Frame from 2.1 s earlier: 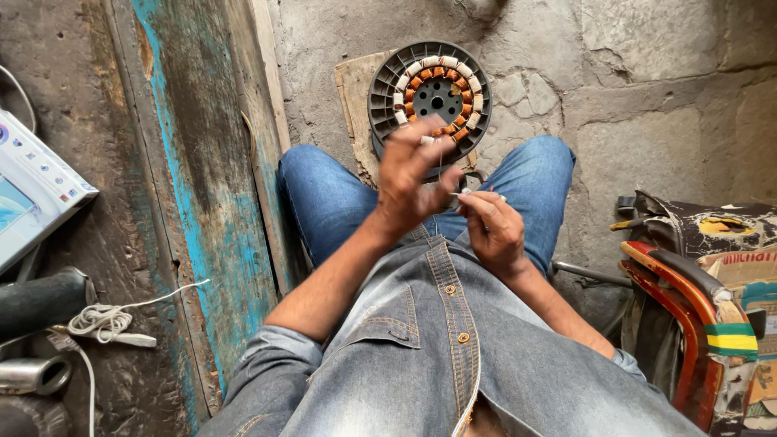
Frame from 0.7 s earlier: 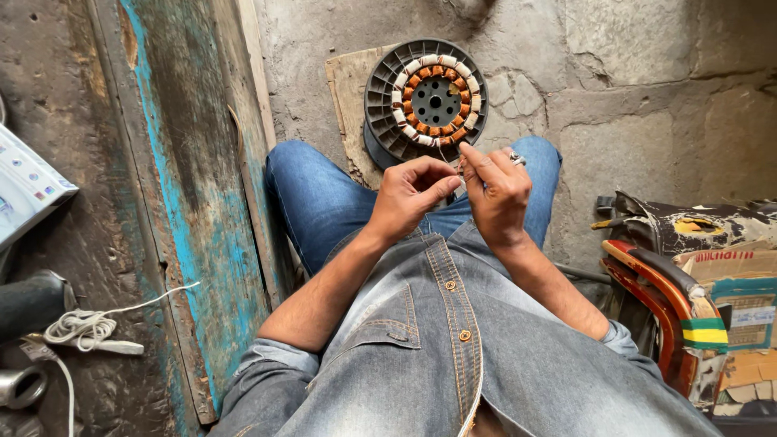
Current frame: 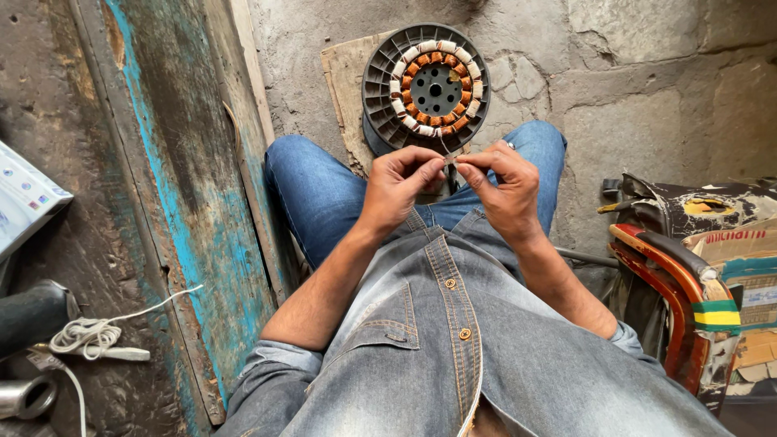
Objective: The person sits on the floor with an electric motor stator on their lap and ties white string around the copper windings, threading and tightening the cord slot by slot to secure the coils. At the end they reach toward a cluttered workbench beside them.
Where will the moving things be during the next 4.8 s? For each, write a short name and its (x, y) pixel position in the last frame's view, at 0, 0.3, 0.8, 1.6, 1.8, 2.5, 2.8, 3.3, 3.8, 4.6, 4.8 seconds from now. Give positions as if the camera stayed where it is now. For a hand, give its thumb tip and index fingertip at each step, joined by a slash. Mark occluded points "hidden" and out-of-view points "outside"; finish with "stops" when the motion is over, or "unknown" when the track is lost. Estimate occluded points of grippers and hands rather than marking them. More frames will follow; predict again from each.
short white string: (448, 153) (456, 155) (443, 138) (454, 143) (463, 138) (459, 137) (459, 138) (450, 136) (453, 140) stops
left hand: (439, 164)/(446, 162) (445, 157)/(448, 159) (445, 150)/(445, 145) (435, 145)/(436, 139) (418, 140)/(416, 134) (410, 132)/(412, 131) (410, 130)/(413, 131) (439, 154)/(438, 158) (448, 149)/(452, 155) (457, 155)/(463, 159) (449, 150)/(460, 153)
right hand: (459, 164)/(462, 156) (473, 134)/(473, 133) (486, 122)/(480, 122) (496, 111)/(489, 111) (502, 95)/(495, 96) (477, 85)/(473, 92) (460, 86)/(458, 90) (449, 108)/(451, 103) (455, 108)/(455, 103) (471, 148)/(469, 147) (465, 155)/(463, 153)

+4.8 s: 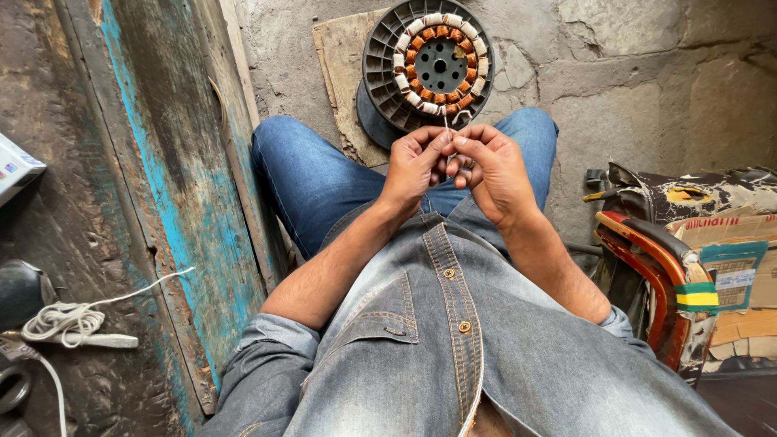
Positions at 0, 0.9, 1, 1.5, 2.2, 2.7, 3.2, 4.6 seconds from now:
left hand: (445, 134)/(455, 137) (440, 134)/(452, 138) (444, 139)/(453, 141) (442, 143)/(441, 149) (437, 143)/(438, 148) (441, 137)/(445, 140) (444, 135)/(450, 137) (441, 131)/(448, 134)
right hand: (462, 139)/(460, 137) (459, 147)/(462, 141) (463, 145)/(466, 140) (461, 146)/(460, 139) (448, 129)/(452, 129) (456, 141)/(458, 143) (449, 158)/(453, 155) (451, 153)/(453, 152)

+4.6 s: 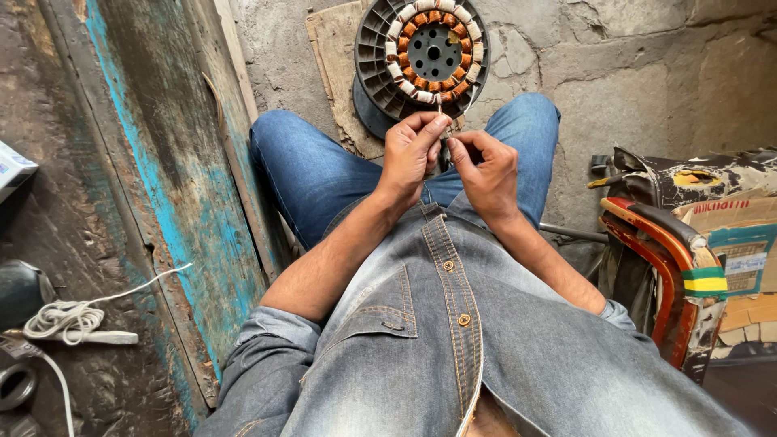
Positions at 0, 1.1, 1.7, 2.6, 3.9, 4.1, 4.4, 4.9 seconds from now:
short white string: (449, 125) (447, 113) (443, 98) (453, 115) (442, 135) (439, 142) (444, 129) (441, 129)
left hand: (440, 120)/(447, 123) (441, 129)/(441, 147) (448, 154)/(442, 170) (450, 139)/(441, 135) (449, 97)/(435, 95) (444, 96)/(434, 95) (432, 101)/(431, 89) (437, 109)/(445, 99)
right hand: (450, 142)/(453, 141) (464, 101)/(468, 98) (449, 99)/(451, 97) (459, 134)/(451, 128) (442, 165)/(434, 156) (443, 167)/(437, 160) (450, 161)/(442, 154) (451, 164)/(443, 157)

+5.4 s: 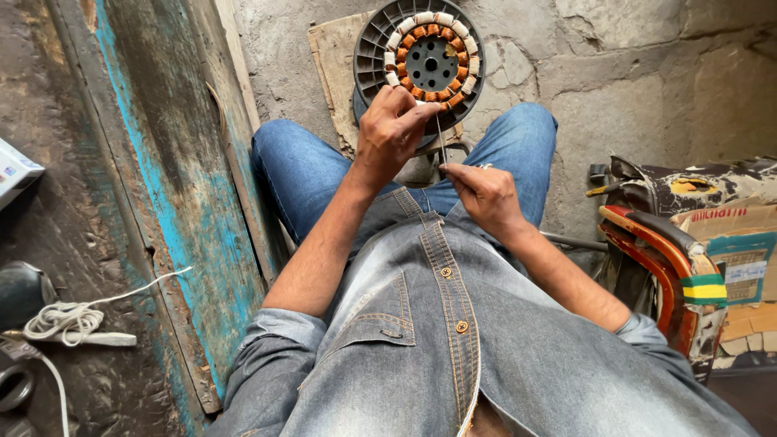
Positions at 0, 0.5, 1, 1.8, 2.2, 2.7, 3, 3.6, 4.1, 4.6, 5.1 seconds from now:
short white string: (441, 138) (442, 143) (447, 139) (444, 148) (449, 135) (448, 119) (441, 115) (425, 114) (438, 84) (470, 89) (465, 78)
left hand: (429, 115)/(436, 103) (457, 169)/(460, 153) (442, 154)/(434, 127) (448, 134)/(451, 146) (440, 143)/(440, 151) (437, 144)/(437, 153) (433, 140)/(431, 137) (438, 124)/(441, 122) (436, 94)/(447, 97) (450, 103)/(475, 87) (462, 86)/(466, 72)
right hand: (451, 179)/(447, 168) (477, 165)/(472, 156) (478, 104)/(479, 94) (456, 121)/(461, 118) (458, 84)/(461, 81) (455, 80)/(453, 77) (447, 92)/(447, 86) (466, 105)/(466, 91) (452, 119)/(453, 112) (459, 130)/(463, 123) (459, 134)/(460, 128)

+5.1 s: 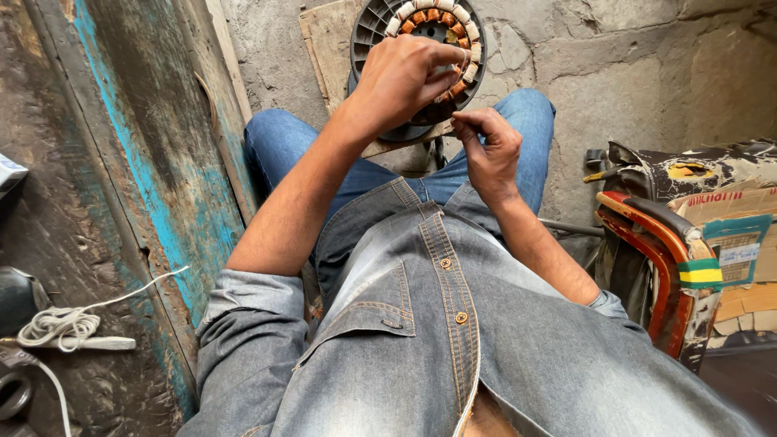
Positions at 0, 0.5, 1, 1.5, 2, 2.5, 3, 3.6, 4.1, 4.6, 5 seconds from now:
short white string: (463, 64) (453, 78) (446, 81) (448, 79) (452, 107) (451, 107) (455, 111) (448, 120) (442, 124) (441, 113) (446, 117)
left hand: (459, 72)/(464, 57) (448, 57)/(446, 44) (440, 88)/(451, 58) (440, 96)/(451, 52) (443, 104)/(465, 75) (438, 106)/(449, 86) (442, 99)/(438, 93) (443, 96)/(443, 94) (437, 99)/(442, 86) (450, 132)/(453, 117) (455, 140)/(452, 134)
right hand: (457, 122)/(458, 116) (470, 142)/(468, 138) (479, 149)/(477, 145) (482, 148)/(479, 144) (487, 160)/(483, 157) (489, 160)/(486, 157) (498, 160)/(494, 157) (468, 185)/(465, 181) (465, 210)/(451, 203) (468, 184)/(468, 177) (458, 146)/(462, 124)

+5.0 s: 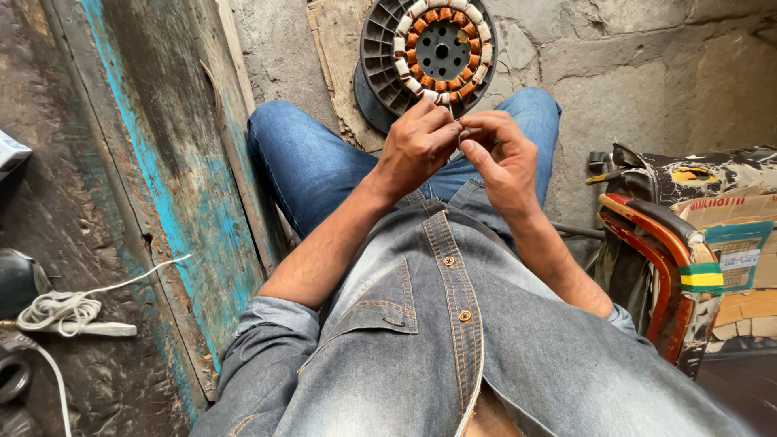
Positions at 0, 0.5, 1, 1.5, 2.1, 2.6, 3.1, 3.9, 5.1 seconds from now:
short white string: (452, 114) (455, 114) (458, 104) (478, 89) (481, 110) (464, 100) stops
left hand: (460, 138)/(457, 132) (459, 136)/(455, 134) (454, 111)/(456, 89) (448, 94)/(449, 83) (442, 100)/(450, 81) (445, 98)/(448, 77) (445, 103)/(453, 84) (444, 102)/(450, 85) (453, 122)/(457, 108)
right hand: (463, 144)/(467, 122) (467, 118)/(469, 107) (508, 92)/(484, 83) (510, 64)/(521, 34) (490, 63)/(492, 51) (466, 68)/(468, 62) (469, 81)/(459, 64) (471, 81)/(458, 75) (470, 64)/(472, 40)

